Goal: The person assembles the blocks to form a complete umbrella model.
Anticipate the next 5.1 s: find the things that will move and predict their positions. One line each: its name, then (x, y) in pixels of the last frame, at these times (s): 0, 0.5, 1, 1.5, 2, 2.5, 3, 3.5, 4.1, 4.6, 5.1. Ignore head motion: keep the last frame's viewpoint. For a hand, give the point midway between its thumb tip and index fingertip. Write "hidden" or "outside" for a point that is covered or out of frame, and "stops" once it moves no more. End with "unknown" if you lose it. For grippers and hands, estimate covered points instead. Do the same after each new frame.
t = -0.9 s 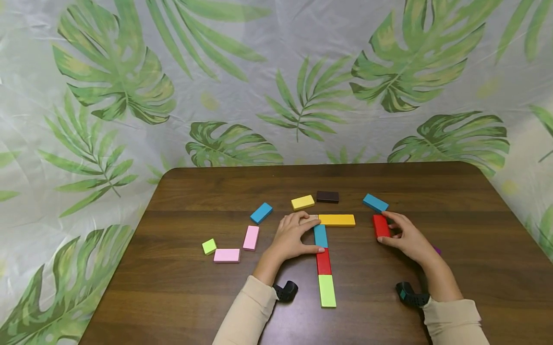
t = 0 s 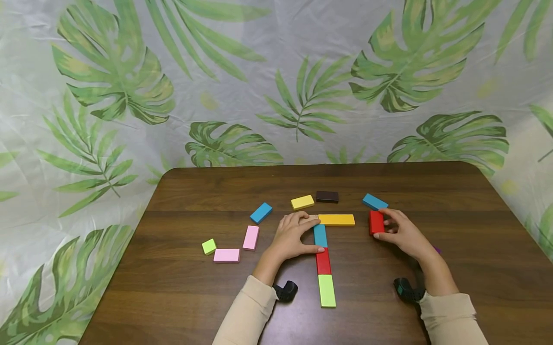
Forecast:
red rectangular block: (377, 223) (370, 218) (365, 216) (361, 216) stops
right hand: (379, 220) (373, 215) (368, 214) (364, 214) (362, 213) (362, 213) (362, 212) (367, 205) (374, 202) (381, 203) (381, 204)

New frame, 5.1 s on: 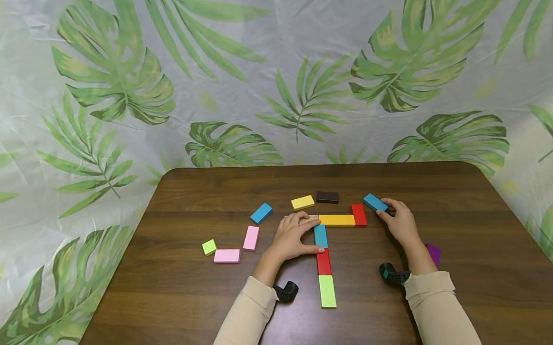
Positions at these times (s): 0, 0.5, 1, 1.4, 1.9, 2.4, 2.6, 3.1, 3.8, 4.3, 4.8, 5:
blue rectangular block: (375, 203) (372, 198) (364, 193) (359, 192) (353, 193) (351, 194) (350, 195) (350, 195) (350, 195) (346, 195) stops
right hand: (382, 204) (379, 200) (371, 195) (365, 193) (361, 193) (359, 194) (358, 195) (358, 195) (357, 194) (348, 190) (337, 191) (334, 192)

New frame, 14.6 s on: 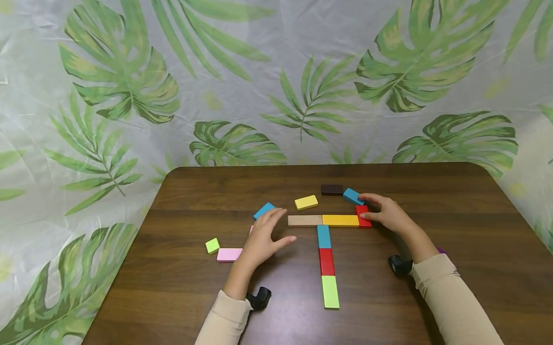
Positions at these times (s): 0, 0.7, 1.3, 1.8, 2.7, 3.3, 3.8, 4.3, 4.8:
pink rectangular block: (251, 229) (251, 229) (255, 238) (267, 234) (276, 225) (279, 217) (282, 215) stops
left hand: (294, 223) (266, 231) (262, 236) (273, 232) (282, 223) (285, 216) (288, 214) (288, 214) (293, 208)

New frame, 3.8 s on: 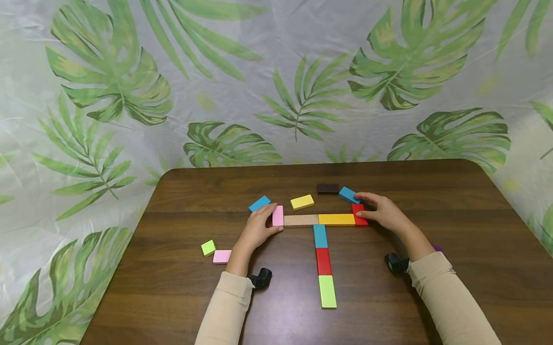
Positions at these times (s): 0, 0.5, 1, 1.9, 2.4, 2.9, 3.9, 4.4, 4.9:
short yellow block: (302, 201) (302, 201) (302, 201) (302, 201) (302, 200) (293, 193) (285, 195) stops
left hand: (284, 215) (284, 214) (289, 208) (299, 200) (300, 202) (292, 196) (284, 197) stops

